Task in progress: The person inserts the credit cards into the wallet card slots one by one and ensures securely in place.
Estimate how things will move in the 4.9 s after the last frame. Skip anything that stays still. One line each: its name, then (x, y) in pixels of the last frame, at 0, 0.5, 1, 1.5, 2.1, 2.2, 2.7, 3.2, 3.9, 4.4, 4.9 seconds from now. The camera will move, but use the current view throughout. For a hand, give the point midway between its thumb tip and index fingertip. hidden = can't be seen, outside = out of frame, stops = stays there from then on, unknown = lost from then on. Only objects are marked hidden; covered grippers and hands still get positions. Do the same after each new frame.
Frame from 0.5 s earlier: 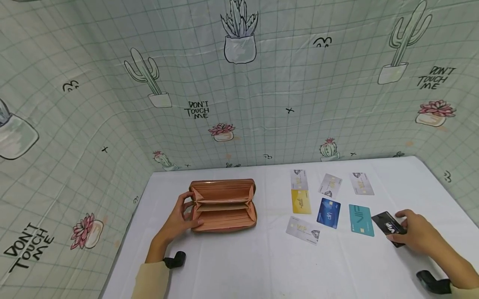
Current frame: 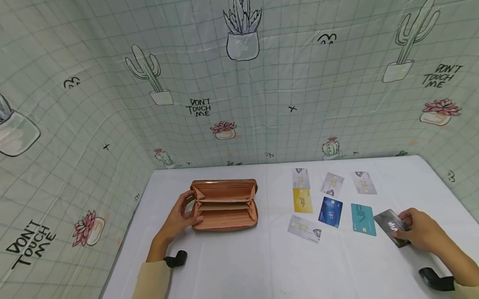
black VIP card: hidden (392, 219) (356, 208) (318, 205) (281, 193) (274, 192) (250, 184) (230, 180) (215, 179) (212, 183) (211, 185)

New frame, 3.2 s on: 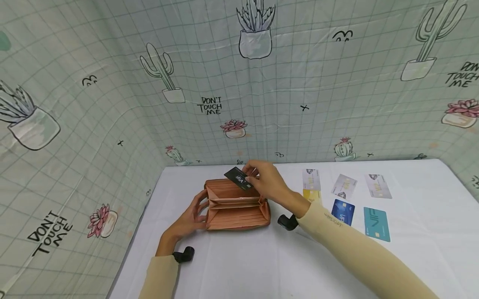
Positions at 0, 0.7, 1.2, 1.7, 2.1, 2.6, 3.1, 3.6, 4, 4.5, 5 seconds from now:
black VIP card: (239, 179) (224, 177) (222, 181) (220, 183) (220, 183) stops
right hand: (246, 175) (231, 176) (228, 177) (224, 181) (223, 182) (222, 182) (223, 187) (230, 186) (268, 184) (322, 194) (365, 209)

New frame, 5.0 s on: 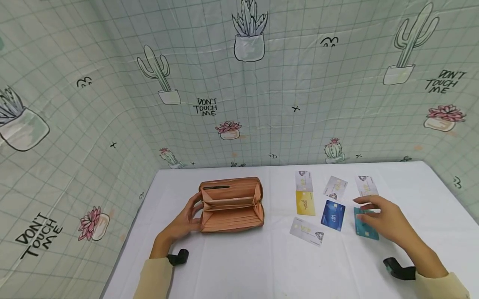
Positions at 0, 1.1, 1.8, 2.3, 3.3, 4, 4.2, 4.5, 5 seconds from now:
teal VIP card: (366, 223) (366, 227) (363, 219) (342, 202) (281, 178) (254, 172) (249, 173) (246, 176) (243, 179)
right hand: (355, 208) (366, 222) (365, 208) (349, 193) (288, 170) (258, 165) (253, 167) (248, 170) (242, 175)

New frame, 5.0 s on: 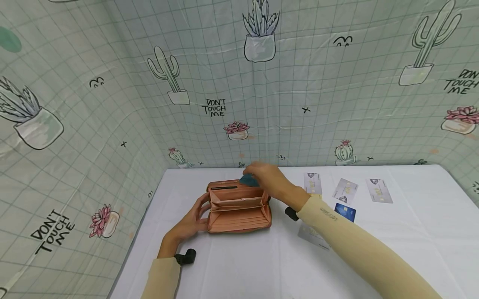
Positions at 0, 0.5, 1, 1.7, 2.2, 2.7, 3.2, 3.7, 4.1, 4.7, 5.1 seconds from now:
blue VIP card: (345, 213) (345, 213) (345, 213) (345, 213) (345, 213) (345, 213) (345, 213) (350, 221) (349, 222) (350, 222) (349, 211)
right hand: (250, 176) (247, 182) (248, 183) (250, 188) (280, 190) (328, 198) (347, 213) (346, 216) (347, 217) (351, 209) (348, 199)

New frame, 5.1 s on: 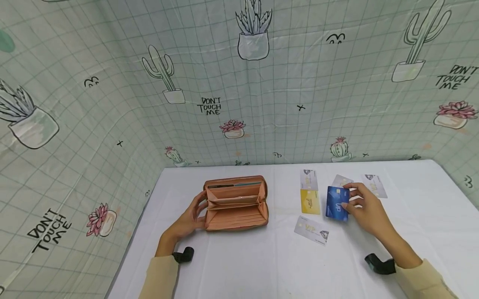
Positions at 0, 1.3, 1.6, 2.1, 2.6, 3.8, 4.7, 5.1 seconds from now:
blue VIP card: (338, 203) (275, 177) (261, 175) (238, 175) (228, 177) (220, 183) (217, 185) (215, 186)
right hand: (343, 195) (281, 168) (266, 166) (243, 167) (233, 170) (220, 178) (215, 184) (213, 187)

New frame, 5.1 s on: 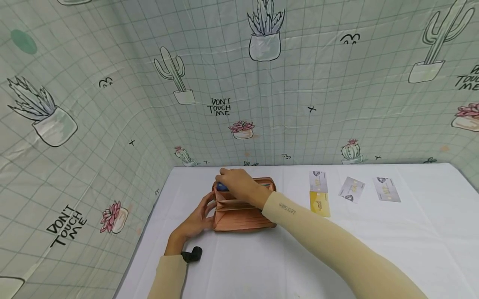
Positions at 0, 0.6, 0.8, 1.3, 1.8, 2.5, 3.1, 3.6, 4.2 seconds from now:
right hand: (222, 187) (225, 184) (227, 184) (227, 188) (225, 189) (231, 189) (282, 188) (309, 206) (323, 225)

